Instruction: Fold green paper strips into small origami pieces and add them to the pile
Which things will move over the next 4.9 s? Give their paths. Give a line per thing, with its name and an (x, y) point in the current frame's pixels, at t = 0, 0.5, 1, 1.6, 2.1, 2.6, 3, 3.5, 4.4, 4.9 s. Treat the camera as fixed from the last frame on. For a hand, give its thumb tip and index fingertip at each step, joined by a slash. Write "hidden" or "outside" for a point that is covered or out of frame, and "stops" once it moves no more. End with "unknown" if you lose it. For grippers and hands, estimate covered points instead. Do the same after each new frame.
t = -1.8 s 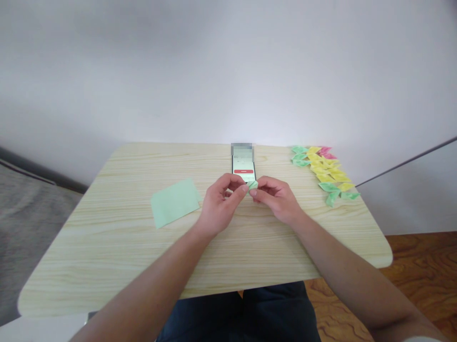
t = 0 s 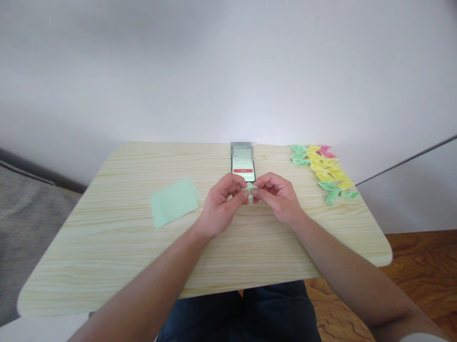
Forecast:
small green origami piece: (251, 192) (250, 189) (251, 193) (247, 190) (251, 191) (250, 195) (248, 191) (248, 185) (255, 201) (249, 201)
left hand: (251, 192)/(246, 189) (249, 190)/(244, 189) (251, 192)/(250, 191) (244, 189)/(241, 184) (252, 193)/(249, 191) (248, 189)/(247, 191) (244, 183)/(242, 184) (242, 183)/(239, 183) (250, 192)/(250, 192) (246, 189)/(245, 187)
right hand: (252, 191)/(255, 189) (252, 191)/(254, 189) (253, 192)/(255, 189) (251, 198)/(247, 191) (251, 194)/(253, 192) (255, 189)/(255, 192) (255, 189)/(254, 189) (253, 193)/(257, 191) (251, 196)/(255, 200) (249, 200)/(248, 202)

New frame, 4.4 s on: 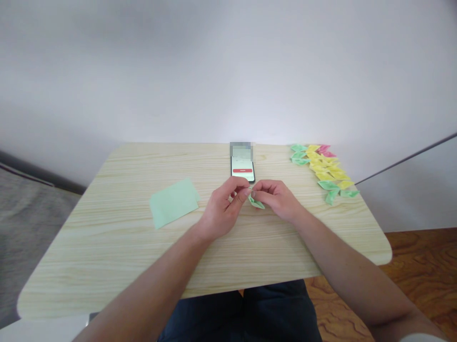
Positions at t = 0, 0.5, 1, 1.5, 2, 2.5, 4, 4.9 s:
small green origami piece: (255, 200) (249, 201) (247, 201) (248, 202) (248, 198) (246, 190) (247, 187) (249, 194)
left hand: (249, 192)/(249, 191) (245, 189)/(244, 187) (245, 189)/(244, 187) (245, 189)/(244, 187) (243, 190)/(242, 188) (245, 189)/(242, 178) (250, 188)/(243, 202) (242, 188)/(239, 202)

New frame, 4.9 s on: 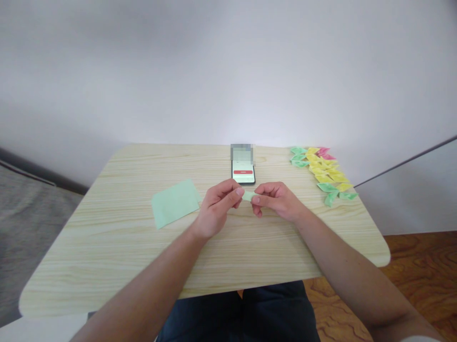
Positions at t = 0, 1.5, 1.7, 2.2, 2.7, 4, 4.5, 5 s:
small green origami piece: (249, 196) (248, 189) (248, 188) (247, 186) (248, 184) (252, 192) stops
left hand: (243, 190)/(240, 203) (249, 192)/(241, 204) (246, 190)/(241, 202) (245, 188)/(241, 198) (243, 187)/(240, 185) (246, 194)/(251, 190) (247, 198)/(249, 198) (244, 197)/(248, 194)
right hand: (254, 201)/(256, 206) (253, 196)/(254, 198) (255, 192)/(255, 196) (259, 187)/(253, 190) (259, 186)/(255, 179) (258, 190)/(254, 190) (259, 191)/(253, 194) (257, 193)/(253, 196)

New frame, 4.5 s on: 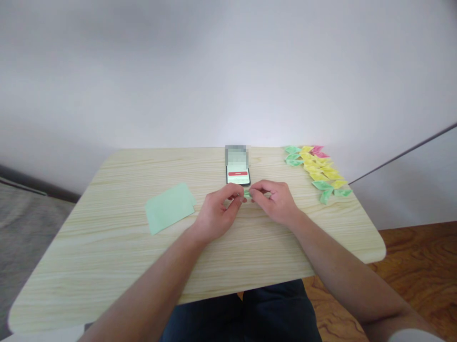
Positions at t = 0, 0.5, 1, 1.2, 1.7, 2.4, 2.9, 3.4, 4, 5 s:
small green origami piece: (247, 194) (246, 194) (248, 198) (248, 199) (279, 189) (296, 167) (295, 170) (298, 167) stops
left hand: (242, 199)/(244, 199) (239, 199)/(243, 196) (238, 201)/(244, 201) (238, 201)/(248, 199) (239, 202)/(246, 194) (238, 197)/(244, 189) (173, 204)/(172, 196) (164, 213)/(161, 199) (165, 212)/(164, 206) (135, 206)/(141, 203)
right hand: (254, 192)/(248, 195) (252, 194)/(248, 197) (251, 198)/(248, 198) (250, 200)/(248, 200) (280, 190)/(280, 191) (298, 169)/(294, 171) (302, 169)/(299, 170) (273, 184)/(269, 184) (190, 216)/(184, 203) (187, 210)/(187, 195)

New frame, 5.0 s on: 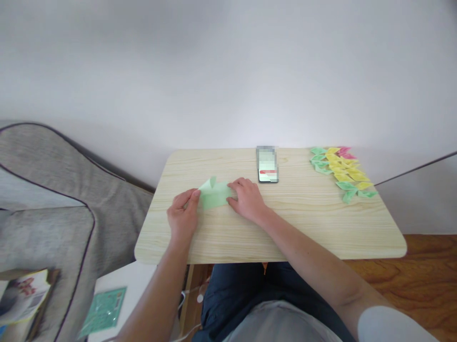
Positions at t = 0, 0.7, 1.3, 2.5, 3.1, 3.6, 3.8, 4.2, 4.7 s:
green paper sheet: (214, 192) (246, 208) (280, 214) stops
left hand: (198, 193)/(199, 191) (237, 215)/(237, 203) (265, 225)/(274, 219) (272, 217)/(272, 202) (275, 215)/(272, 208) (274, 214)/(270, 209) (274, 214)/(270, 209) (274, 213)/(270, 210) (275, 214)/(276, 209)
right hand: (229, 199)/(228, 186) (257, 202)/(258, 206) (298, 227)/(290, 224) (294, 214)/(293, 214) (293, 212)/(293, 212) (294, 211)/(293, 213) (293, 211)/(293, 212) (293, 211)/(293, 212) (294, 211)/(295, 201)

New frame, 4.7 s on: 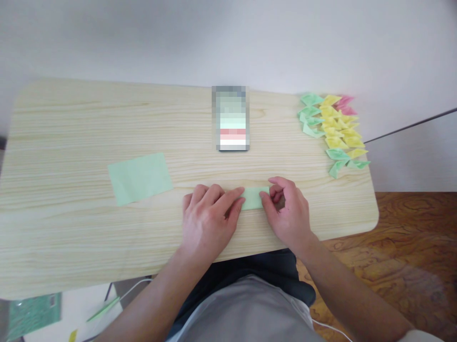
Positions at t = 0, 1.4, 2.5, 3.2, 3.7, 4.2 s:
green paper sheet: (251, 198) (251, 202) (242, 241) (230, 228) (230, 232) (236, 244)
left hand: (240, 201)/(242, 191) (245, 215)/(245, 203) (231, 231)/(226, 222) (223, 250)/(225, 238) (223, 256)/(220, 241) (218, 272)/(213, 261)
right hand: (266, 194)/(269, 181) (261, 213)/(261, 201) (257, 236)/(258, 237) (253, 239)/(251, 200) (247, 262)/(243, 245) (247, 270)/(244, 262)

